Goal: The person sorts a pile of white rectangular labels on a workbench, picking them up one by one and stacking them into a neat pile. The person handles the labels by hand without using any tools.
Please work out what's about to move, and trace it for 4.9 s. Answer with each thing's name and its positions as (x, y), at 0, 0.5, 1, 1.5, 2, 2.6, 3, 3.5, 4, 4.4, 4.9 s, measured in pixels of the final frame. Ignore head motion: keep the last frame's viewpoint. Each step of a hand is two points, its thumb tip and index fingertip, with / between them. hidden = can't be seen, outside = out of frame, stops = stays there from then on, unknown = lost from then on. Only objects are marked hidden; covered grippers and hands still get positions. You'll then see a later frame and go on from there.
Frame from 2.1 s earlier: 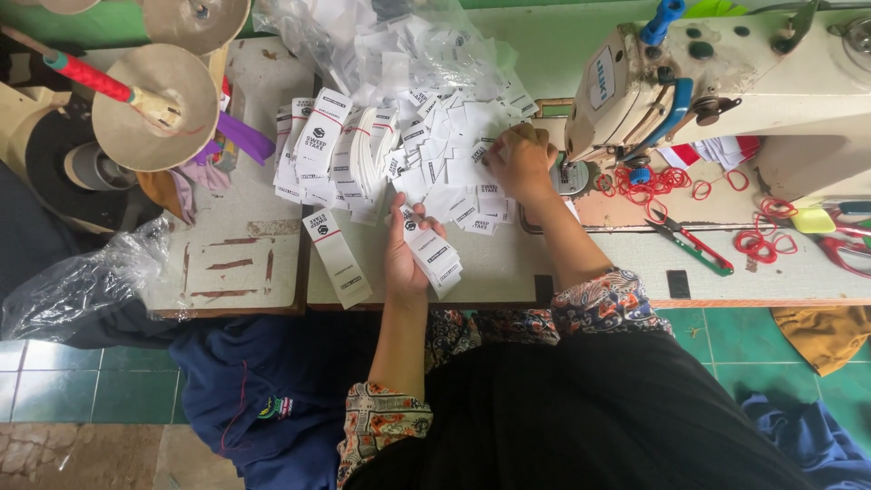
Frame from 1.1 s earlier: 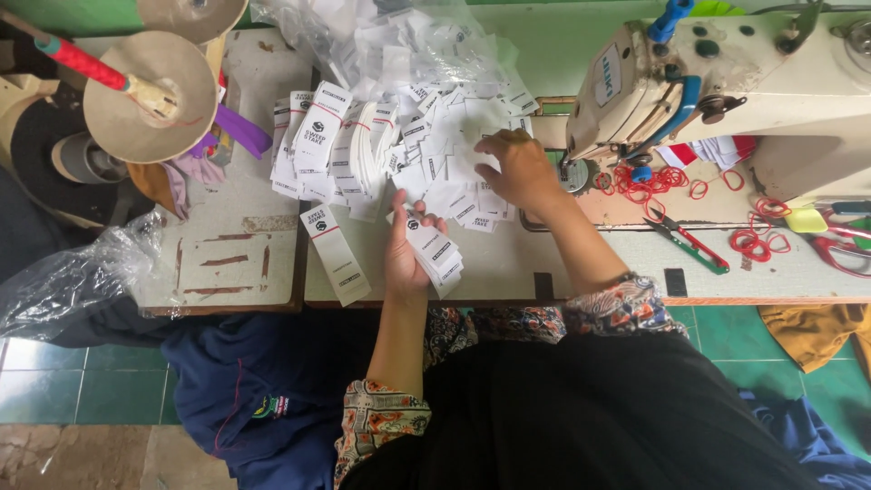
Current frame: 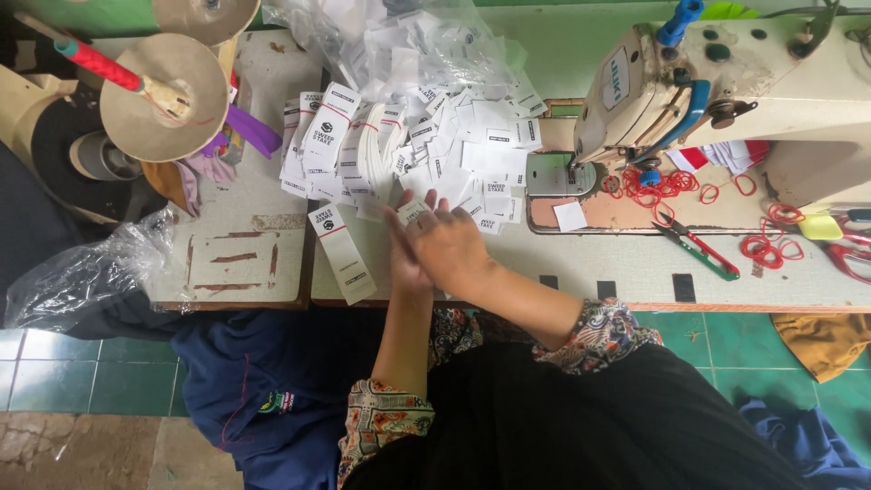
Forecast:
stack of white labels: (419, 234) (438, 248) stops
white printed label: hidden hidden (457, 145) (427, 236) hidden hidden hidden hidden hidden hidden hidden
white printed label: hidden hidden hidden hidden hidden (504, 148) (428, 233) hidden hidden hidden hidden
white printed label: hidden hidden hidden hidden hidden hidden hidden hidden (495, 165) (430, 235) hidden
left hand: (384, 207)/(406, 192) (400, 207)/(413, 197) (395, 209)/(412, 197) (382, 212)/(414, 197) (417, 209)/(416, 197) (415, 208)/(416, 198) (387, 211)/(412, 194) (405, 210)/(409, 198) (388, 213)/(416, 202) (386, 210)/(414, 193) (396, 209)/(408, 203)
right hand: (425, 235)/(420, 235) (484, 156)/(475, 137) (465, 133)/(457, 135) (452, 256)/(442, 256) (501, 173)/(503, 148) (518, 146)/(514, 141) (436, 229)/(434, 199) (499, 158)/(505, 151) (488, 152)/(491, 155) (456, 251)/(456, 255) (496, 186)/(496, 179)

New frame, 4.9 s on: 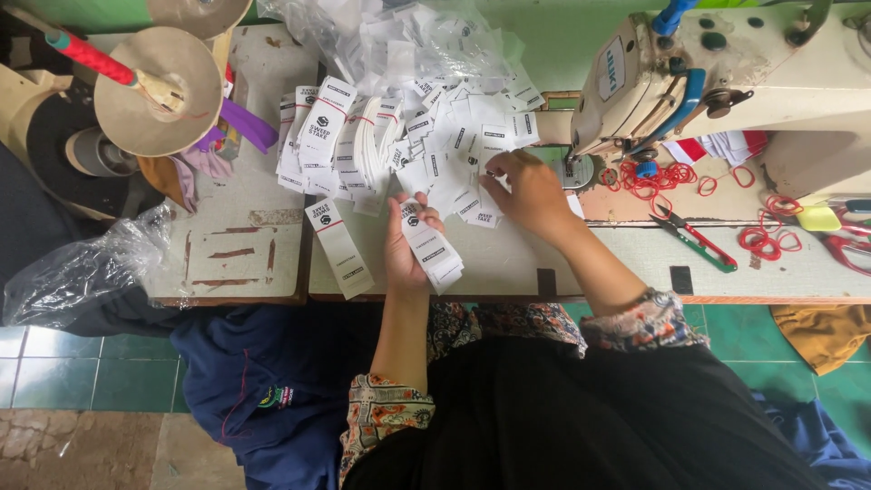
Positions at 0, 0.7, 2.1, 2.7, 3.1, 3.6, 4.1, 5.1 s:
white printed label: hidden hidden hidden (452, 155) (418, 230) hidden hidden hidden
white printed label: hidden hidden hidden hidden (480, 158) (480, 158) (484, 155) (396, 218)
left hand: (390, 203)/(402, 197) (375, 204)/(394, 198) (370, 204)/(395, 197) (393, 198)/(398, 194) (359, 207)/(392, 191) (378, 200)/(387, 191) (381, 202)/(391, 198) (363, 197)/(387, 181)
right hand: (489, 179)/(490, 173) (454, 152)/(459, 154) (493, 156)/(483, 122) (460, 142)/(448, 122) (436, 241)/(433, 215) (418, 277)/(424, 237) (494, 152)/(501, 120) (403, 236)/(386, 238)

